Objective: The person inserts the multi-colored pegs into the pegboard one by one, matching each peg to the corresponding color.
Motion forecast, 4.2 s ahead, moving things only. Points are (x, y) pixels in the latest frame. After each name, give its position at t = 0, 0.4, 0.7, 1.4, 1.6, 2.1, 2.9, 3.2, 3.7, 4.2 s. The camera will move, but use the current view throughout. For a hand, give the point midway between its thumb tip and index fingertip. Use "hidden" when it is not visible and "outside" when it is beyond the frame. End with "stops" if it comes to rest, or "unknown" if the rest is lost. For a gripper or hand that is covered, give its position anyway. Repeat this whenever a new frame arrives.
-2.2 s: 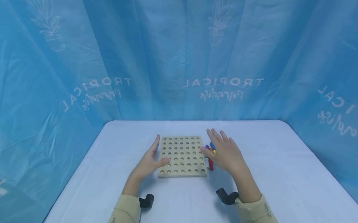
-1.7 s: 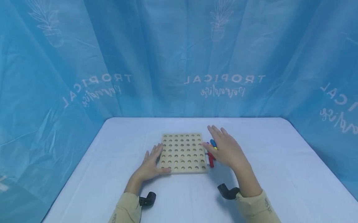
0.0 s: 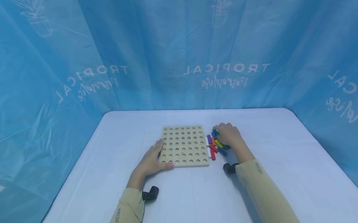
green peg: (216, 132) (216, 131) (217, 130) (213, 120) (210, 119) (200, 118) (194, 122) stops
right hand: (216, 133) (216, 132) (217, 130) (212, 122) (208, 121) (199, 120) (193, 122) (193, 122) (193, 123) (196, 122)

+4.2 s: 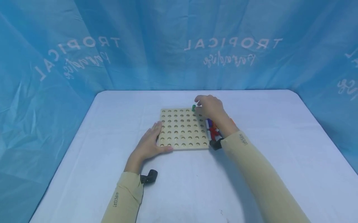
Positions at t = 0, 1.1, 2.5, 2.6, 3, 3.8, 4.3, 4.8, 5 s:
green peg: (224, 128) (224, 128) (224, 128) (224, 128) (224, 125) (223, 117) (220, 109) (213, 107) (208, 106)
right hand: (197, 105) (224, 110) (222, 128) (222, 128) (222, 126) (223, 118) (220, 111) (213, 107) (208, 106)

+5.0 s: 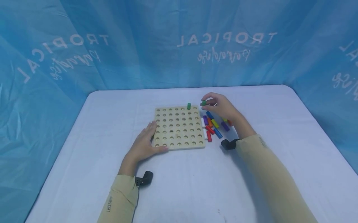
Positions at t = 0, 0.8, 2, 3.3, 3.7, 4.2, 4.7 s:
green peg: (204, 103) (196, 103) stops
right hand: (203, 104) (195, 104) (199, 102) (208, 114) (210, 114) stops

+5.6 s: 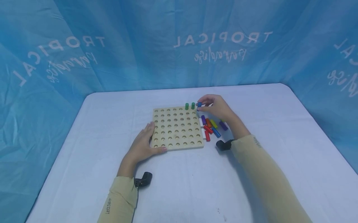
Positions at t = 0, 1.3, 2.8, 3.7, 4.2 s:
blue peg: (200, 105) (188, 109) stops
right hand: (199, 106) (187, 110) (187, 110) (211, 121) (214, 130)

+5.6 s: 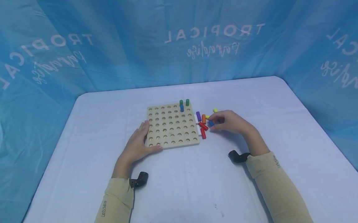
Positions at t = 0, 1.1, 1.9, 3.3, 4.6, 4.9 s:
blue peg: (211, 124) (205, 107) (190, 105) stops
right hand: (210, 125) (204, 107) (189, 105) (188, 107) (208, 117) (208, 118)

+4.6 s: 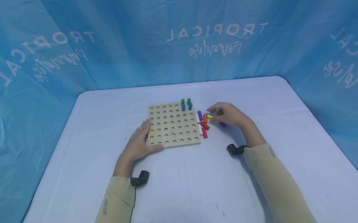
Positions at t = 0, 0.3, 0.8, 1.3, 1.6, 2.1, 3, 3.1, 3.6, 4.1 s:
yellow peg: (210, 116) (211, 117) (211, 116) (210, 112) (209, 110) (204, 108) (187, 109) (186, 109) (184, 111) (184, 112)
right hand: (210, 116) (210, 117) (210, 119) (209, 114) (208, 111) (204, 109) (187, 109) (186, 110) (184, 111) (184, 112)

